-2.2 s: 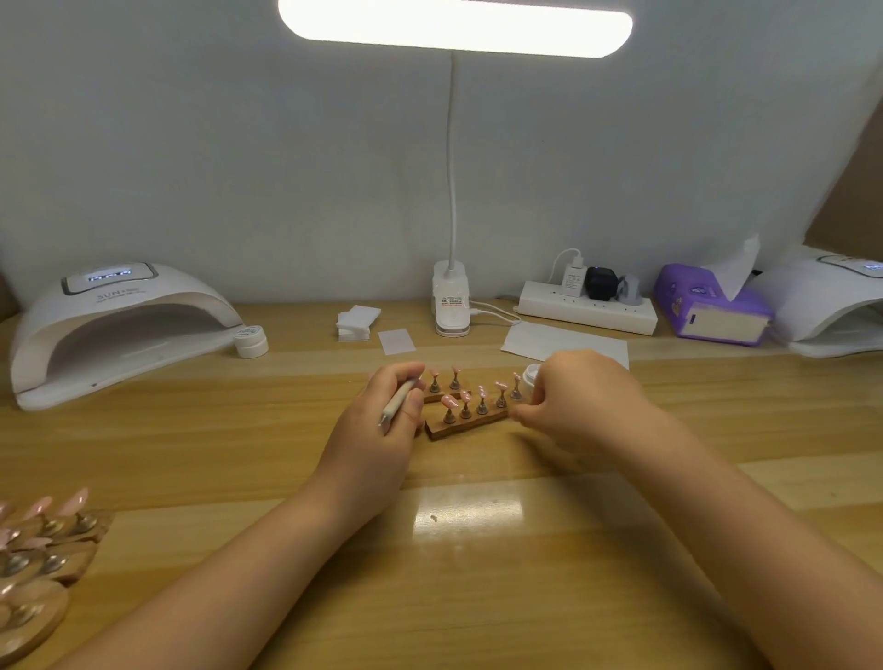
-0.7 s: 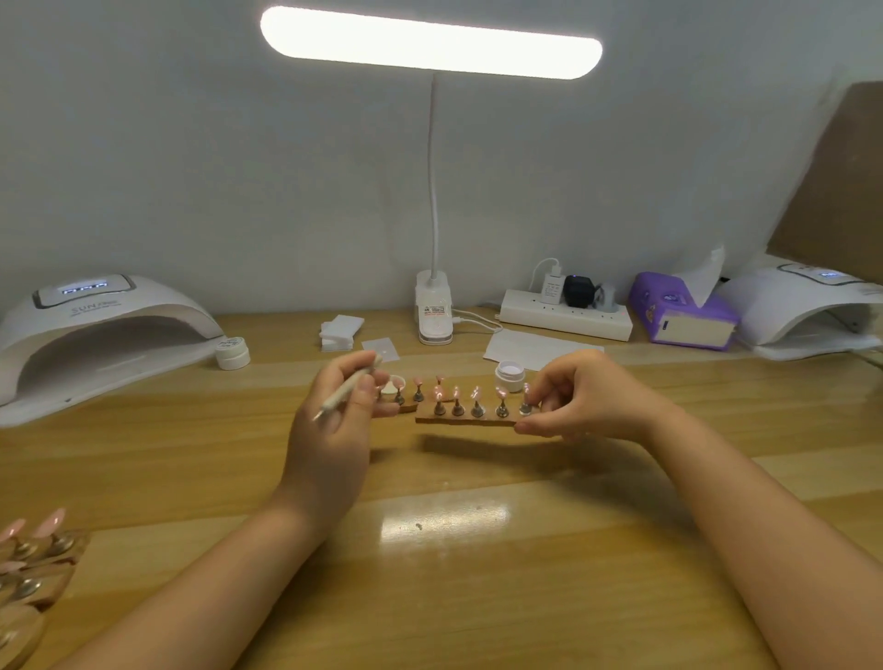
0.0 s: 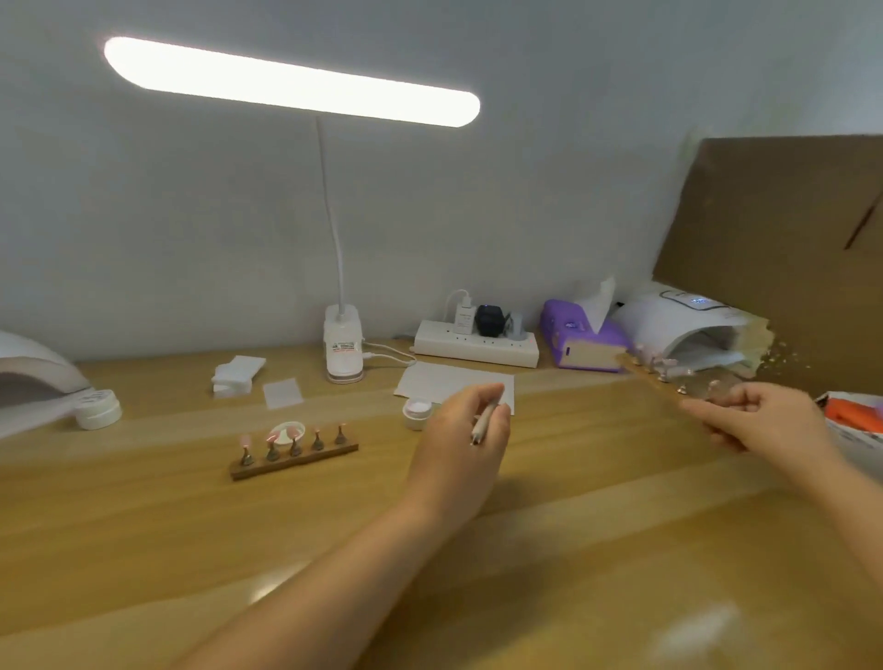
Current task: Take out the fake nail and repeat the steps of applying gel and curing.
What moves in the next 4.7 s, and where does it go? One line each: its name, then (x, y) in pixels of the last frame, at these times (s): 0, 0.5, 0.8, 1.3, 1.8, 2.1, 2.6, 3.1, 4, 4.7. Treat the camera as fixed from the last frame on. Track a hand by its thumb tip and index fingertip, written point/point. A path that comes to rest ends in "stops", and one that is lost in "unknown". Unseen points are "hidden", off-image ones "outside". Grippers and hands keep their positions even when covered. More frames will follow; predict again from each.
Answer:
wooden nail stand with fake nails: (669, 388) (724, 382) (709, 364) (699, 354) (688, 357) stops
wooden nail stand with fake nails: (295, 459) (295, 459) (295, 459) (295, 459) (295, 459) (295, 459) (295, 459) (295, 459) (293, 463) (269, 493)
white dotting tool: (483, 421) (550, 418) (562, 425) (563, 424) (568, 421) (568, 418) (556, 414) (354, 378) (190, 446) (200, 475)
left hand: (504, 403)/(505, 379) (567, 402)/(569, 392) (579, 406)/(583, 389) (580, 405)/(586, 387) (587, 407)/(594, 383) (590, 408)/(595, 383) (568, 399)/(569, 389) (372, 355)/(386, 331) (202, 421)/(217, 404) (224, 441)/(239, 422)
right hand: (683, 408)/(706, 416) (720, 393)/(723, 419) (699, 373)/(707, 390) (685, 354)/(699, 367) (698, 304)/(701, 294) (689, 302)/(684, 300) (647, 319)/(678, 306) (489, 331)/(494, 348) (355, 463)/(365, 474) (444, 438)/(462, 436)

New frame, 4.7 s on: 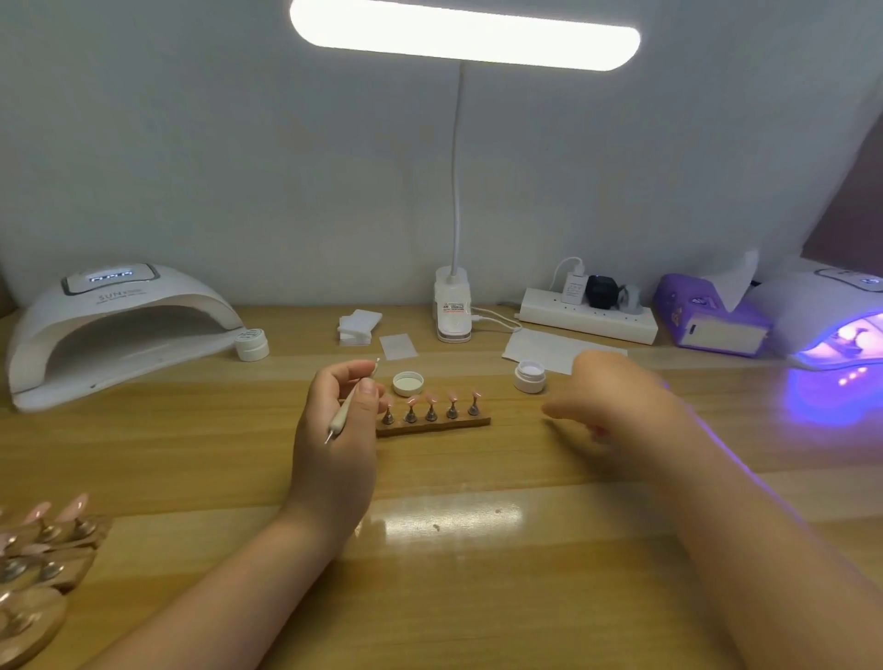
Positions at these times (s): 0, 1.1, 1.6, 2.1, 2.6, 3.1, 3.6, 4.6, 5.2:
white dotting tool: (349, 403) (331, 335) (349, 334) (355, 338) (359, 342) (338, 331) (325, 341) (319, 350) (313, 366)
small open white gel jar: (530, 376) (439, 369) (416, 390) (416, 391) (415, 394) (417, 392) (418, 385) (428, 371) (519, 380)
left hand: (370, 376)/(379, 362) (359, 318)/(382, 331) (375, 326)/(389, 344) (381, 334)/(389, 350) (388, 337)/(392, 357) (365, 322)/(379, 336) (336, 317)/(362, 346) (331, 325)/(361, 341) (328, 355)/(355, 352)
right hand: (555, 403)/(575, 403) (432, 390)/(455, 357) (407, 413)/(434, 383) (403, 416)/(431, 385) (407, 416)/(437, 391) (408, 414)/(438, 387) (407, 407)/(442, 380) (416, 386)/(452, 370) (505, 386)/(526, 382)

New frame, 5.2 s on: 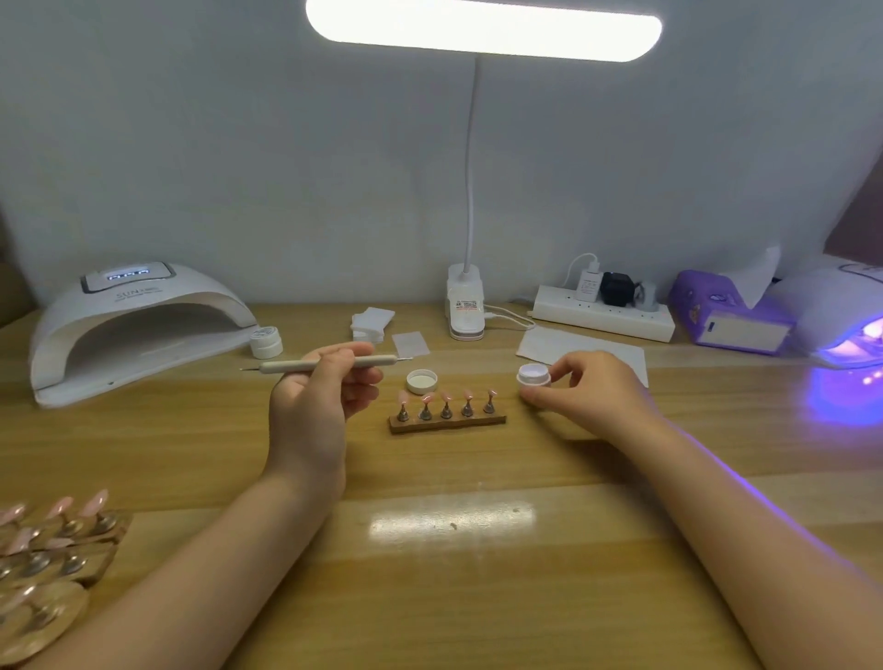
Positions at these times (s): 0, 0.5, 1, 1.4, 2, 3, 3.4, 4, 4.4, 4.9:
white dotting tool: (328, 363) (323, 376) (332, 376) (335, 378) (334, 380) (327, 375) (340, 374) (363, 388) stops
pink fake nail on metal holder: (403, 407) (403, 407) (403, 407) (408, 405) (409, 408) (417, 405) (448, 399) (473, 405) (467, 404) (462, 399)
left hand: (343, 352)/(370, 350) (338, 363)/(366, 364) (350, 361)/(370, 360) (353, 362)/(376, 362) (353, 366)/(379, 369) (337, 361)/(362, 360) (352, 362)/(383, 354) (380, 378)/(416, 380) (405, 370)/(421, 378) (406, 372)/(418, 381)
right hand: (520, 384)/(541, 380) (529, 411)/(549, 393) (416, 415)/(418, 415) (398, 413)/(403, 416) (407, 406)/(419, 425) (412, 405)/(422, 418) (441, 403)/(446, 409) (472, 416)/(474, 417) (467, 416)/(460, 411) (457, 404)/(455, 404)

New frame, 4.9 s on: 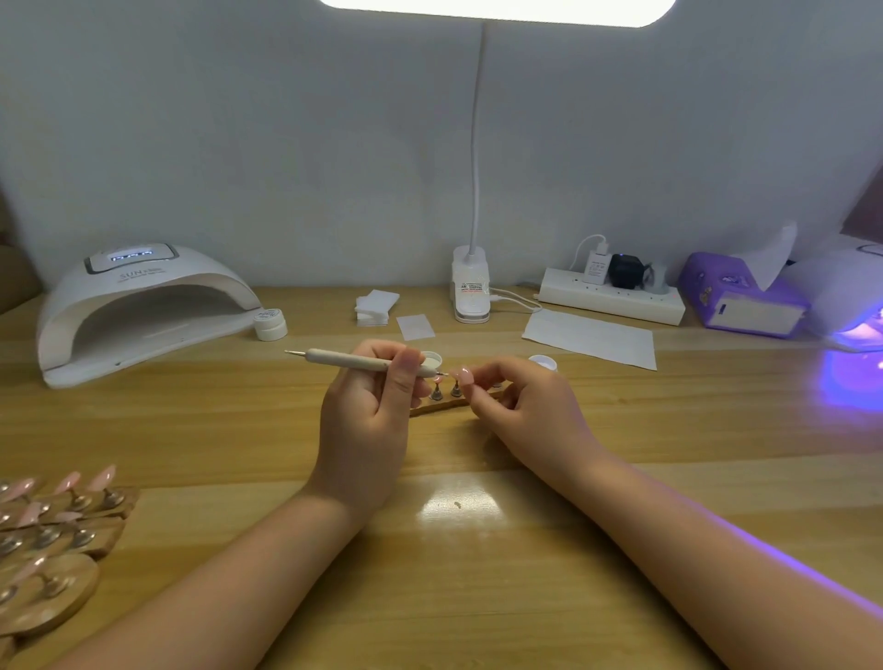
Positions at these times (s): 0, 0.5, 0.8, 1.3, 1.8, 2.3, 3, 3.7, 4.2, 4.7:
white dotting tool: (368, 363) (374, 365) (375, 366) (376, 366) (381, 367) (382, 367) (380, 367) (357, 364) (313, 356) (323, 355)
pink fake nail on metal holder: (466, 380) (455, 387) (453, 387) (453, 388) (453, 388) (451, 388) (452, 388) (466, 372) (405, 392) (411, 394)
left hand: (410, 350)/(422, 360) (416, 351)/(427, 364) (416, 351)/(427, 364) (417, 351)/(431, 365) (419, 353)/(432, 366) (420, 353)/(435, 369) (418, 353)/(431, 368) (397, 338)/(411, 342) (339, 331)/(362, 335) (352, 333)/(370, 337)
right hand: (462, 384)/(459, 385) (452, 394)/(445, 391) (452, 395)/(443, 388) (452, 396)/(443, 389) (453, 396)/(444, 389) (452, 396)/(443, 389) (452, 396)/(443, 389) (467, 377)/(457, 369) (399, 382)/(403, 391) (412, 386)/(445, 408)

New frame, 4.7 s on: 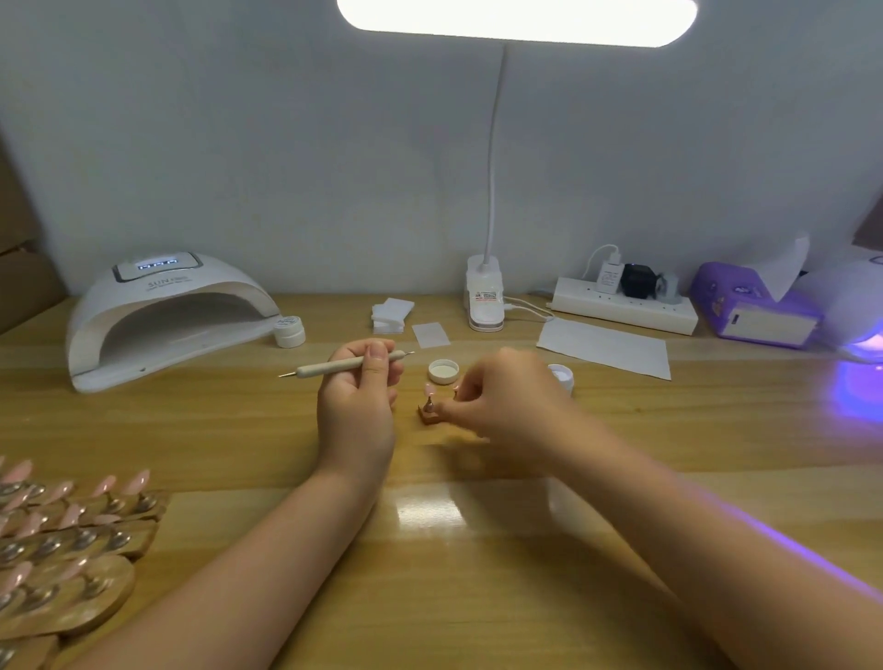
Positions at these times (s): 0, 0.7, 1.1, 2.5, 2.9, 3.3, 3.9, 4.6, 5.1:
white dotting tool: (346, 363) (378, 369) (395, 354) (413, 360) (415, 360) (388, 341) (389, 346) (384, 357) (349, 370)
small open white gel jar: (561, 378) (555, 381) (496, 377) (471, 404) (472, 404) (472, 404) (468, 404) (563, 345) (567, 377)
left hand: (374, 342)/(392, 345) (412, 347)/(428, 354) (442, 339)/(448, 352) (454, 363)/(450, 384) (454, 361)/(450, 384) (425, 321)/(430, 349) (400, 307)/(418, 355) (398, 350)/(408, 345) (377, 356)/(390, 357)
right hand: (432, 394)/(464, 416) (539, 387)/(557, 372) (481, 402)/(489, 369) (458, 428)/(462, 391) (458, 429)/(463, 392) (461, 428)/(466, 394) (448, 435)/(467, 397) (543, 353)/(565, 344) (557, 386)/(588, 352)

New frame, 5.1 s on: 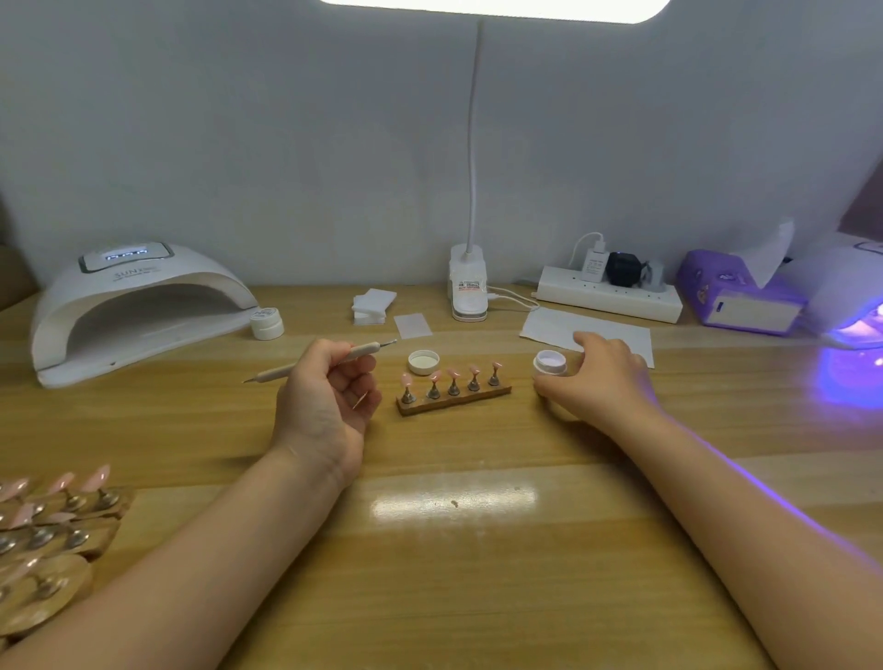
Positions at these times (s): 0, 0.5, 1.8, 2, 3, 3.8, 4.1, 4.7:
white dotting tool: (322, 361) (333, 368) (328, 356) (346, 365) (373, 380) (377, 378) stops
pink fake nail on metal holder: (407, 390) (407, 390) (449, 379) (449, 378) (449, 383) stops
left hand: (351, 346)/(363, 346) (364, 352)/(373, 355) (363, 336)/(375, 336) (390, 346)/(405, 348) (418, 368)/(428, 371) stops
right hand: (538, 376)/(571, 341) (409, 399)/(411, 405) (443, 386)/(436, 384) (444, 385)/(440, 382) (442, 383)/(435, 378) stops

